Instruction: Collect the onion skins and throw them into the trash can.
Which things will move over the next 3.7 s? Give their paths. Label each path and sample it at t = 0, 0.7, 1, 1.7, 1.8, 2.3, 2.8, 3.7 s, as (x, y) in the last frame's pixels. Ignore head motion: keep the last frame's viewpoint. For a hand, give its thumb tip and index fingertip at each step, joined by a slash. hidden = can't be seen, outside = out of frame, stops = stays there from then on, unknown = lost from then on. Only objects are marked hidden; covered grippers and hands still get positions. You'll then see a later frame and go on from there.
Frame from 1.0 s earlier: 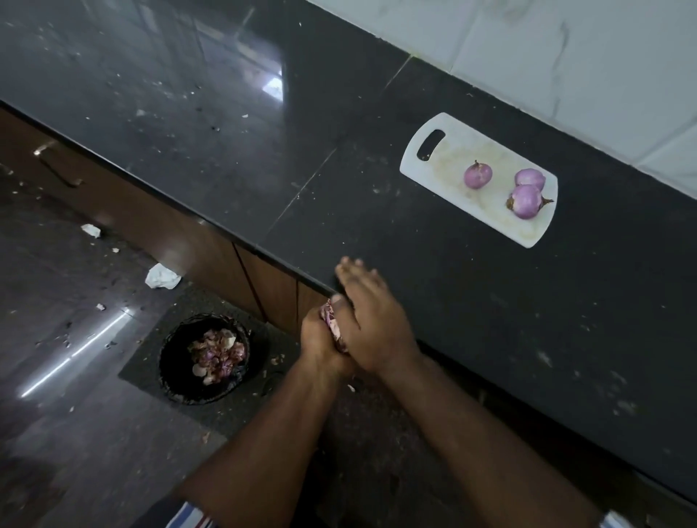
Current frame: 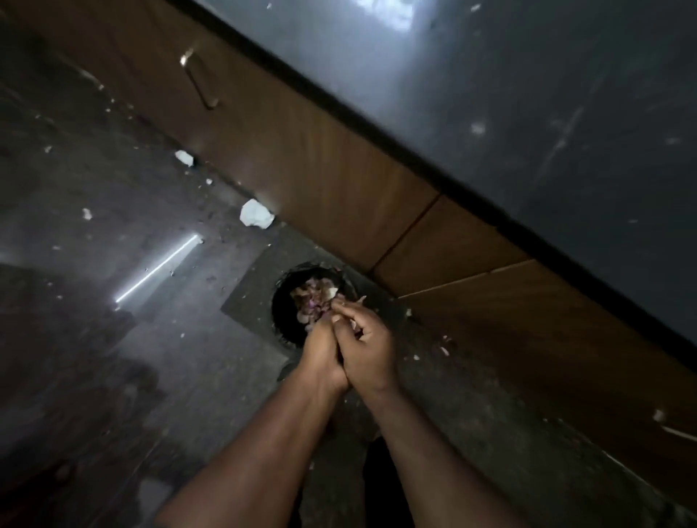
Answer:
bunch of onion skins: (351, 320) (302, 286) (302, 286) hidden hidden hidden hidden hidden
right hand: (338, 320)/(330, 307) (304, 294)/(301, 302) unknown

